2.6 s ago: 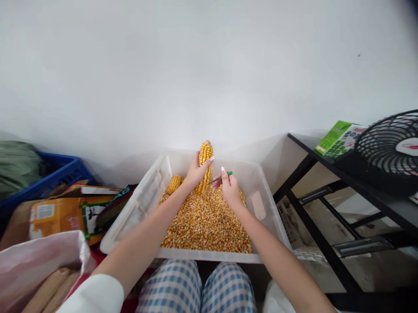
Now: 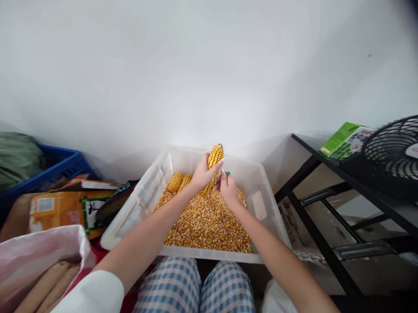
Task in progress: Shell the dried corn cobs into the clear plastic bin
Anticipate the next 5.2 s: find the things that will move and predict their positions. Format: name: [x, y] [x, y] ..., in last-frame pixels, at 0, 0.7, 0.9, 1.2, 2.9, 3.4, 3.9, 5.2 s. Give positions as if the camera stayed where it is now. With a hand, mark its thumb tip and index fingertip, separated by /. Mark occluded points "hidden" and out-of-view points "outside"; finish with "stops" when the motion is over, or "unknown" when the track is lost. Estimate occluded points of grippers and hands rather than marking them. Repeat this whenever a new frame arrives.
dried yellow corn cob: [212, 169] [204, 161] [203, 160] [202, 163] [222, 176] [220, 178] [222, 178] [209, 169]
green-handled metal pick tool: [224, 177] [209, 183] [214, 181] [219, 178] [234, 179] [233, 180] [234, 180] [230, 169]
left hand: [222, 163]/[217, 159] [214, 156]/[207, 151] [209, 152]/[203, 150] [205, 150]/[204, 152] unknown
right hand: [223, 173]/[219, 181] [210, 181]/[210, 191] [211, 180]/[210, 189] [218, 174]/[217, 184] [223, 175]/[223, 179] [221, 178]/[222, 180] [223, 176]/[225, 179] [233, 165]/[227, 169]

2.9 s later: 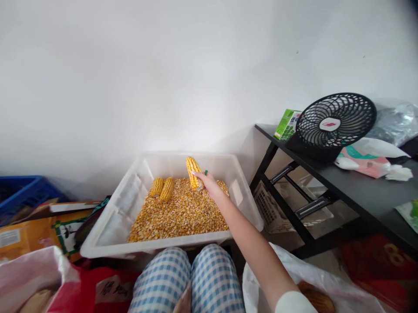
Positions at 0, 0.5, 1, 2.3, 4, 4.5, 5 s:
dried yellow corn cob: [193, 173] [193, 175] [196, 175] [182, 169] [182, 171] [181, 172] [179, 169]
green-handled metal pick tool: [205, 173] [204, 174] [206, 174] [198, 165] [195, 170] stops
right hand: [194, 172]/[196, 175] [193, 175]/[195, 177] [195, 173]/[198, 175] [199, 161]/[197, 166] [195, 167]/[193, 171] [191, 172]/[189, 176] [193, 168]/[189, 174]

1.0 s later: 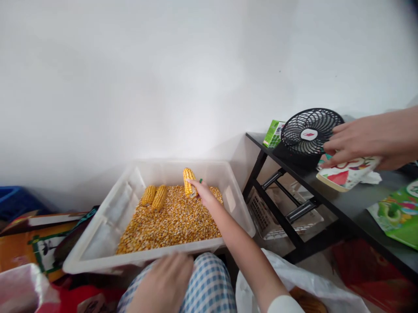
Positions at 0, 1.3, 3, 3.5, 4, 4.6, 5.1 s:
dried yellow corn cob: [189, 183] [176, 177] [176, 179] [175, 180] [173, 177] [178, 178] [171, 175]
green-handled metal pick tool: [200, 182] [192, 173] [189, 178] [186, 180] [187, 179] [191, 177] [187, 183]
left hand: [184, 277]/[192, 269] [178, 164]/[183, 171] [179, 165]/[182, 171] [181, 167]/[181, 170] [180, 167]/[179, 169] [186, 171]/[185, 169] [177, 166]/[177, 166]
right hand: [189, 180]/[192, 183] [193, 169]/[190, 173] [189, 175]/[187, 179] [185, 180]/[183, 184] [187, 176]/[182, 182] [191, 172]/[188, 180] [187, 177]/[185, 185]

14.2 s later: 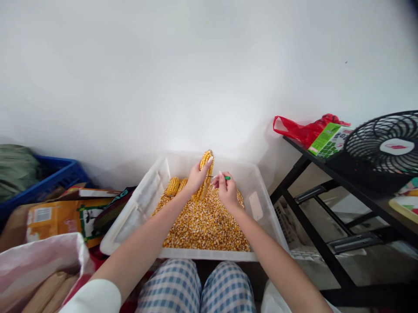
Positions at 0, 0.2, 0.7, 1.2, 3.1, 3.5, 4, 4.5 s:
left hand: [210, 162]/[211, 166] [211, 161]/[211, 163] [211, 162]/[210, 161] [216, 170]/[212, 171] [213, 165]/[213, 169] [206, 160]/[208, 169] unknown
right hand: [221, 176]/[216, 180] [223, 174]/[217, 179] [223, 173]/[217, 178] [225, 170]/[220, 177] [221, 172]/[217, 179] [218, 173]/[215, 181] [230, 168]/[224, 171] [230, 170]/[224, 172]

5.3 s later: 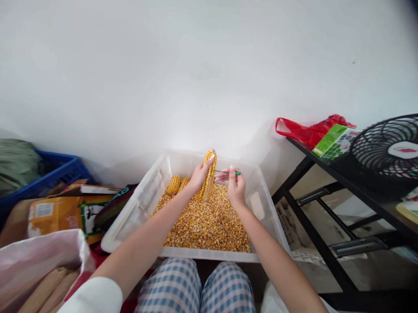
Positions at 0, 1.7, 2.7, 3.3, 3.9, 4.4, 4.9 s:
green-handled metal pick tool: [228, 172] [226, 172] [230, 172] [224, 175] [222, 174] [217, 176] [216, 176]
right hand: [233, 170]/[226, 173] [231, 168]/[225, 172] [236, 167]/[229, 172] [225, 171]/[220, 177] [226, 170]/[219, 175] [218, 175]/[212, 175] [216, 176]/[212, 174]

